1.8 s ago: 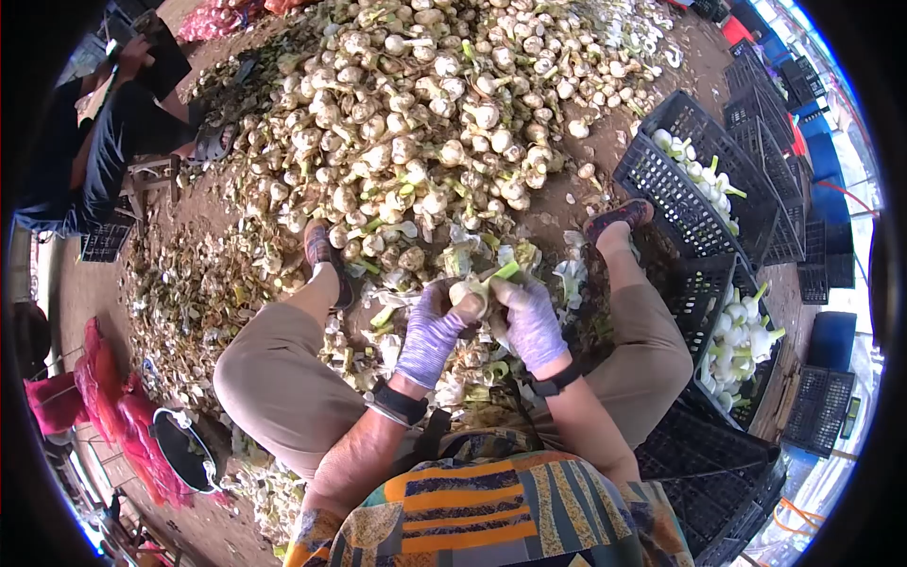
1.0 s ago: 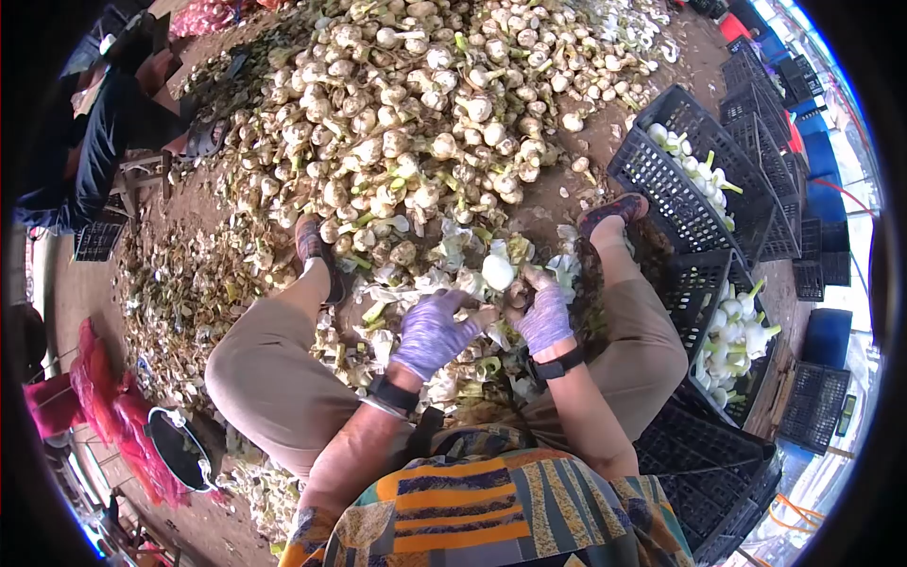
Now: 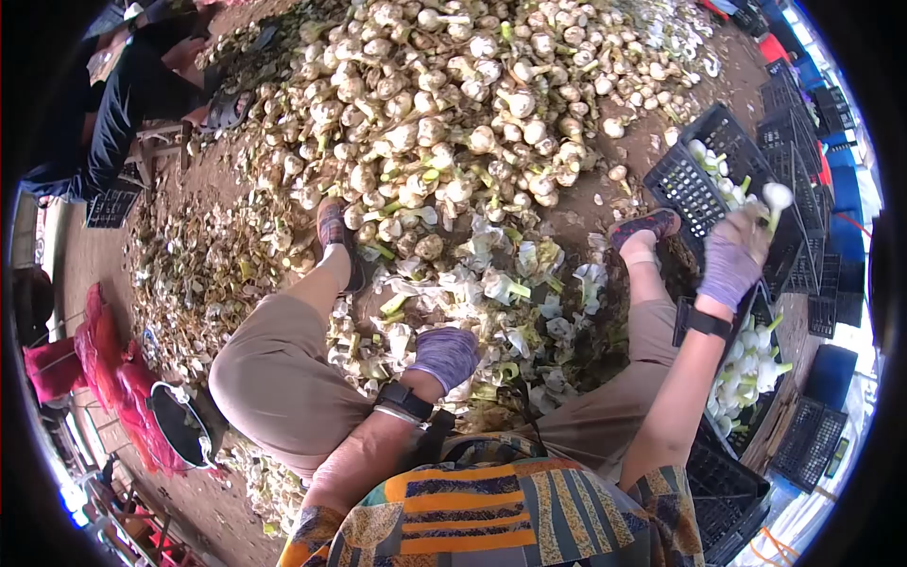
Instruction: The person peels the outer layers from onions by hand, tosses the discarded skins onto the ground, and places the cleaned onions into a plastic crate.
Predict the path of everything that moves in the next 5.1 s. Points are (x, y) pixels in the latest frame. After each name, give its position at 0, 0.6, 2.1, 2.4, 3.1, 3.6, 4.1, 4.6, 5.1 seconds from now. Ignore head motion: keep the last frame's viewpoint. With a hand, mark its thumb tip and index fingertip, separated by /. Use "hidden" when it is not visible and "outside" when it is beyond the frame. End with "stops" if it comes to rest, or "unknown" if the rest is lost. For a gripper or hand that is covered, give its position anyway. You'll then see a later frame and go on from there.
large white onion with green stem: hidden hidden (509, 319) (516, 328) (512, 315) (514, 313) (513, 317) (508, 310) (483, 307)
left hand: (470, 350)/(467, 349) (465, 357)/(468, 346) (518, 355)/(510, 294) (511, 346)/(502, 297) (515, 345)/(502, 290) (520, 337)/(513, 295) (529, 349)/(509, 301) (535, 341)/(506, 282) (452, 272)/(500, 295)
right hand: (751, 230)/(755, 222) (434, 297)/(442, 273) (523, 309)/(522, 294) (548, 328)/(539, 301) (535, 299)/(527, 288) (560, 298)/(549, 278) (547, 306)/(545, 284) (543, 312)/(534, 293) (553, 284)/(546, 278)

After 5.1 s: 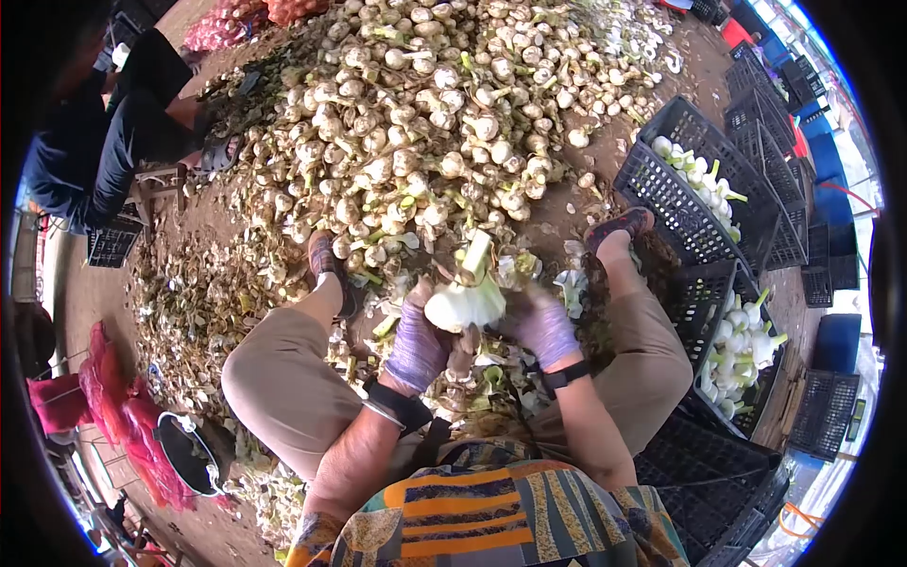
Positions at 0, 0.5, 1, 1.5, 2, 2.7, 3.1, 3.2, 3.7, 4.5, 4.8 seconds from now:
large white onion with green stem: (453, 308) (459, 308) (453, 313) (484, 325) (545, 282) (518, 294) (691, 283) (755, 323) hidden hidden hidden
left hand: (421, 278)/(469, 297) (468, 304)/(460, 295) (465, 304)/(454, 310) (449, 295)/(444, 288) (450, 328)/(443, 311) (465, 300)/(470, 299) (496, 343)/(486, 348) (491, 344)/(484, 341) (451, 331)/(436, 332) (459, 322)/(444, 281) (456, 327)/(468, 292)
right hand: (522, 285)/(515, 281) (601, 254)/(573, 231) (538, 290)/(538, 261) (517, 285)/(499, 281) (568, 269)/(563, 276) (550, 279)/(522, 279) (714, 301)/(699, 294) (748, 343)/(741, 329) (448, 206)/(455, 189) (464, 277)/(464, 269) (480, 282)/(475, 270)

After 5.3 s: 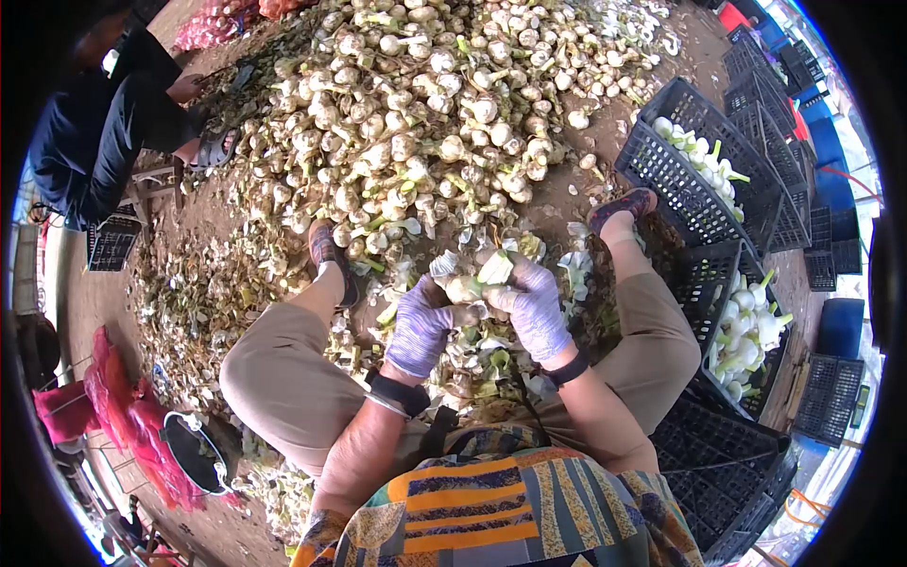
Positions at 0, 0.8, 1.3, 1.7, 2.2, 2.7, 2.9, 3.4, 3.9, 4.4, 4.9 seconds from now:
small white onion with green stem: (462, 289) (465, 292) (472, 302) (477, 295) (495, 277) (499, 281) (497, 285) (496, 281) (502, 278) (513, 280) (496, 280)
left hand: (475, 312)/(465, 272) (444, 283)/(463, 271) (460, 287)/(474, 297) (455, 278)/(467, 271) (496, 336)/(499, 315) (486, 284)/(482, 299) (489, 302)/(485, 301) (493, 291)/(488, 297) (488, 292)/(487, 300) (473, 292)/(471, 296) (488, 292)/(480, 294)
right hand: (491, 286)/(484, 257) (498, 301)/(487, 273) (493, 284)/(487, 263) (502, 281)/(496, 275) (519, 264)/(514, 261) (520, 280)/(521, 281) (522, 279)/(520, 279) (519, 284)/(519, 280) (528, 280)/(524, 280) (545, 275)/(545, 290) (521, 283)/(516, 284)

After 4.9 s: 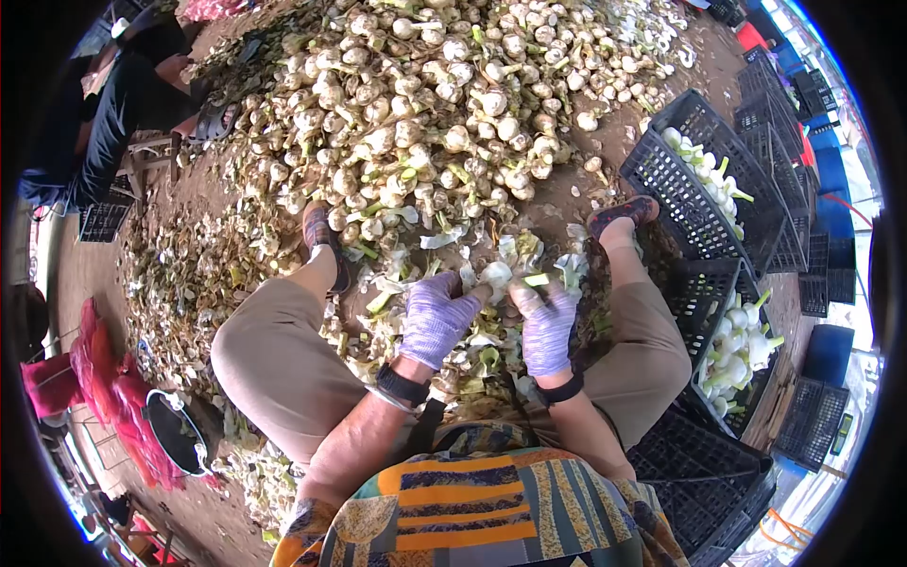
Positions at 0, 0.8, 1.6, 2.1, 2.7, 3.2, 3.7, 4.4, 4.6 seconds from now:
small white onion with green stem: (495, 279) (522, 272) (437, 270) (459, 327) (464, 335) (465, 339) (476, 323) (466, 331) (461, 326)
round white onion with short stem: hidden hidden (527, 175) (462, 276) (474, 280) (476, 287) (486, 282) (479, 283) (504, 305)
left hand: (486, 291)/(477, 292) (448, 282)/(434, 271) (448, 289)/(446, 269) (481, 290)/(463, 258) (491, 303)/(480, 269) (486, 303)/(482, 278) (505, 308)/(491, 269) (488, 302)/(484, 279) (476, 301)/(484, 288)
right hand: (520, 284)/(515, 284) (555, 270)/(549, 284) (511, 175)/(518, 169) (511, 259)/(508, 248) (537, 269)/(533, 257) (508, 283)/(508, 256) (510, 292)/(510, 280) (528, 279)/(521, 264) (525, 288)/(512, 279)

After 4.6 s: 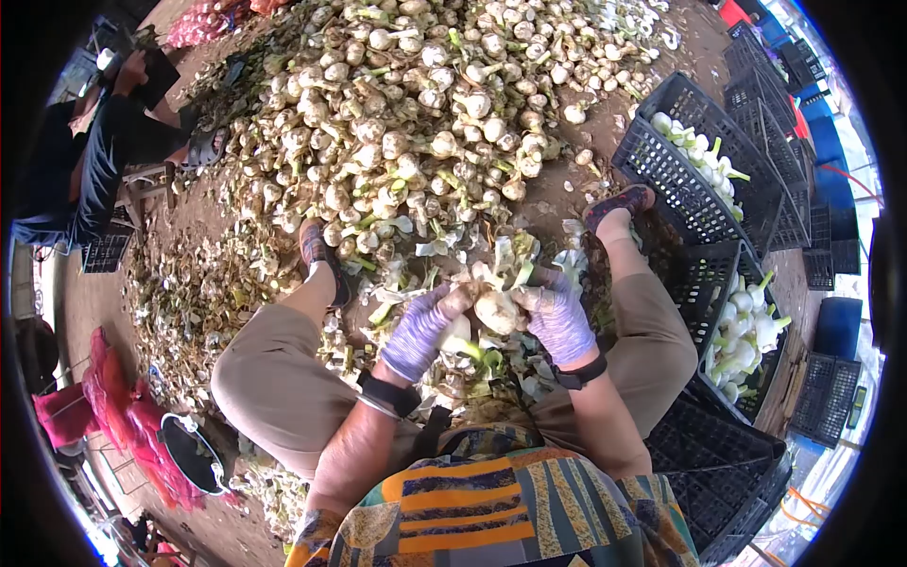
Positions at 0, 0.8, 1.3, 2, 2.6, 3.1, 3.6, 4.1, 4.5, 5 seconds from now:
round white onion with short stem: (496, 310) (540, 285) (527, 290) (761, 323) hidden hidden hidden hidden hidden hidden
small white onion with pale green stem: hidden hidden hidden hidden (486, 205) (454, 290) (476, 287) (464, 299) (461, 298) (458, 284)
left hand: (466, 309)/(476, 295) (454, 284)/(452, 273) (463, 295)/(467, 296) (477, 342)/(472, 332) (450, 318)/(443, 309) (467, 311)/(457, 269) (458, 324)/(474, 288) (461, 314)/(467, 284) (466, 302)/(461, 279) (425, 272)/(462, 272)
right hand: (516, 293)/(503, 284) (566, 266)/(547, 262) (539, 287)/(538, 279) (756, 328)/(763, 319) (481, 211)/(481, 203) (502, 276)/(497, 257) (485, 279)/(489, 265) (493, 298)/(490, 255) (490, 309)/(484, 292) (524, 266)/(510, 260)

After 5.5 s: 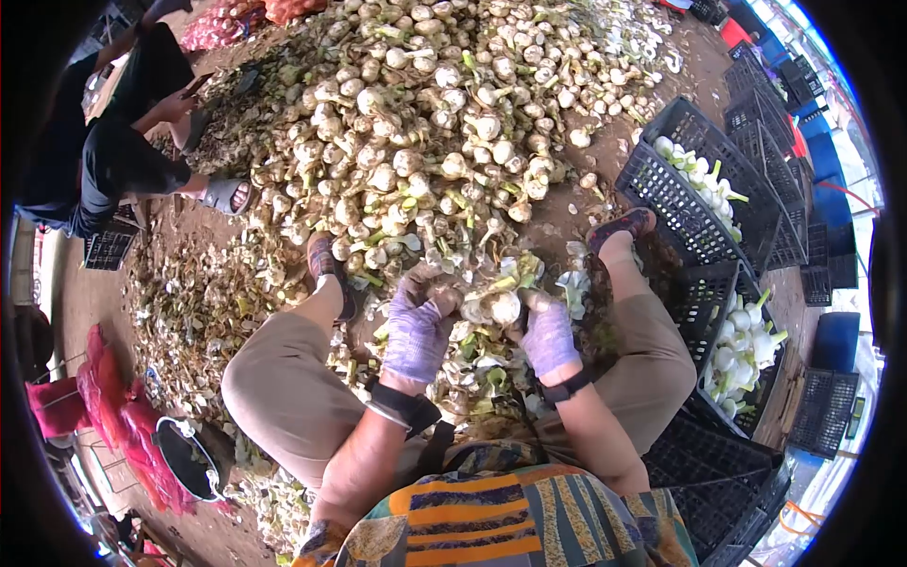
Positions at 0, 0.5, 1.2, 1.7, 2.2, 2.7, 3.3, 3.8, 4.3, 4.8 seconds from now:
small white onion with pale green stem: (503, 306) (481, 308) (443, 343) (464, 334) (458, 371) (469, 364) (448, 368) (448, 379) (458, 356) hidden
small onion with thin pale stem: hidden hidden (475, 244) (479, 314) (472, 317) (476, 313) (474, 337) (489, 335) (485, 312) (511, 289)
left hand: (452, 298)/(440, 273) (474, 312)/(469, 290) (453, 303)/(444, 288) (490, 337)/(462, 298) (480, 334)/(471, 315) (490, 331)/(477, 301) (473, 341)/(479, 322) (487, 355)/(493, 321) (489, 323)/(476, 281) (488, 351)/(486, 345)
right hand: (525, 290)/(510, 288) (519, 294)/(511, 296) (485, 243)/(479, 240) (495, 298)/(487, 281) (496, 313)/(489, 284) (499, 316)/(493, 308) (503, 316)/(497, 303) (522, 303)/(510, 299) (510, 319)/(509, 302) (533, 289)/(528, 282)

